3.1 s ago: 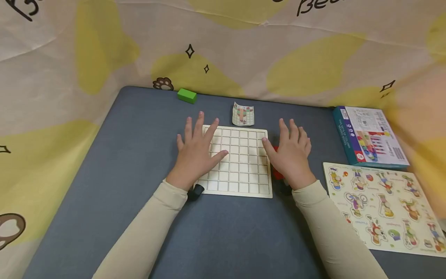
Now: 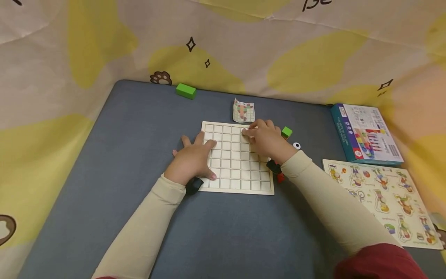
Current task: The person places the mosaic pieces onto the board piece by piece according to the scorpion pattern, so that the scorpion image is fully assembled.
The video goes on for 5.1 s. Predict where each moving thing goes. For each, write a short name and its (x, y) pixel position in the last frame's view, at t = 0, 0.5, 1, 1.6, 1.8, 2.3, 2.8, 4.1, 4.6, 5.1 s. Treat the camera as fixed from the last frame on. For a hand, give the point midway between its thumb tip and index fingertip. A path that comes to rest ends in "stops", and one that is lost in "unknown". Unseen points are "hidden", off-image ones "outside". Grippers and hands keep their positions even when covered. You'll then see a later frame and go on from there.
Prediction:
white round eye piece: (297, 146) (297, 146) (297, 146) (297, 146) (295, 145) (302, 143) (236, 129) hidden hidden (227, 129)
right hand: (244, 135) (249, 133) (260, 126) (297, 147) (293, 149) (299, 143) (236, 131) (227, 138) (227, 135) (237, 133)

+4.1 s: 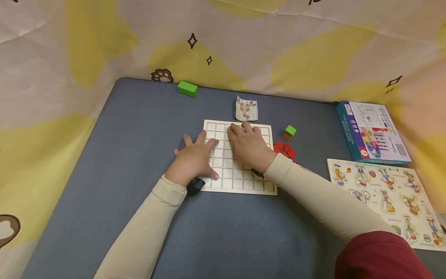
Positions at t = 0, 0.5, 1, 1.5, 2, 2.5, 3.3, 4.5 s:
green square tile: (291, 129) (291, 129) (291, 129) (291, 129) (288, 129) (289, 128) (254, 139) (256, 138)
right hand: (229, 137) (229, 134) (240, 132) (290, 128) (287, 133) (288, 132) (253, 142) (262, 132)

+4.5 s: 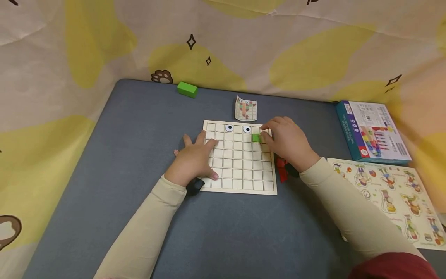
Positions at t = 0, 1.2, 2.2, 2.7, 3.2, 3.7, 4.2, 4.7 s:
green square tile: hidden (278, 124) (227, 144) stops
green square tile: hidden (290, 130) (290, 130) (290, 130) (290, 130) (289, 130) (288, 130) (254, 120)
right hand: (262, 132) (278, 130) (227, 149) (226, 148) (228, 149) (278, 127) (289, 136) (256, 126)

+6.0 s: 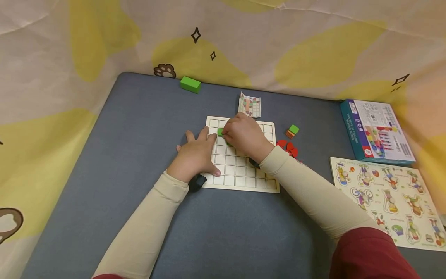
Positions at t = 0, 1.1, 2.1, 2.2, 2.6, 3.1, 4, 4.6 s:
green square tile: (294, 129) (294, 129) (292, 128) (292, 129) (291, 125) (248, 143) stops
right hand: (221, 134) (222, 136) (293, 134) (292, 134) (289, 131) (250, 146) (259, 140) (291, 137)

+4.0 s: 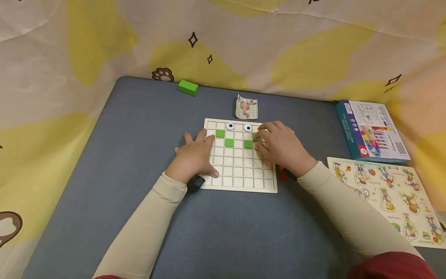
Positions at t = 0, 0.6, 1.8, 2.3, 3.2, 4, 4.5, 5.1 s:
orange square tile: (287, 132) (287, 131) (238, 143) stops
orange square tile: hidden hidden (288, 132) (287, 132) (243, 148) (239, 152) stops
orange square tile: hidden hidden hidden hidden (287, 133) (287, 133) (285, 132) (271, 128)
right hand: (256, 141) (288, 138) (239, 148) (281, 136) (244, 153) (251, 147) (286, 137) (271, 134)

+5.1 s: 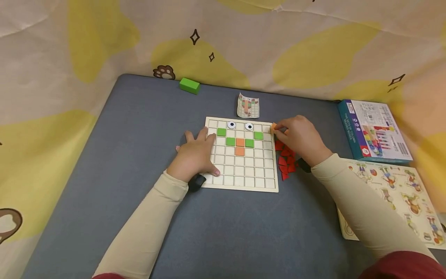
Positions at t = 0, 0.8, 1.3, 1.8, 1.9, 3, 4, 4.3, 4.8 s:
orange square tile: (273, 127) (239, 134) stops
orange square tile: hidden (289, 133) (289, 133) (287, 132) (287, 131) (239, 160) stops
right hand: (272, 133) (241, 138) (284, 127) (287, 137) (287, 135) (240, 164) (240, 170) (240, 175) (270, 155)

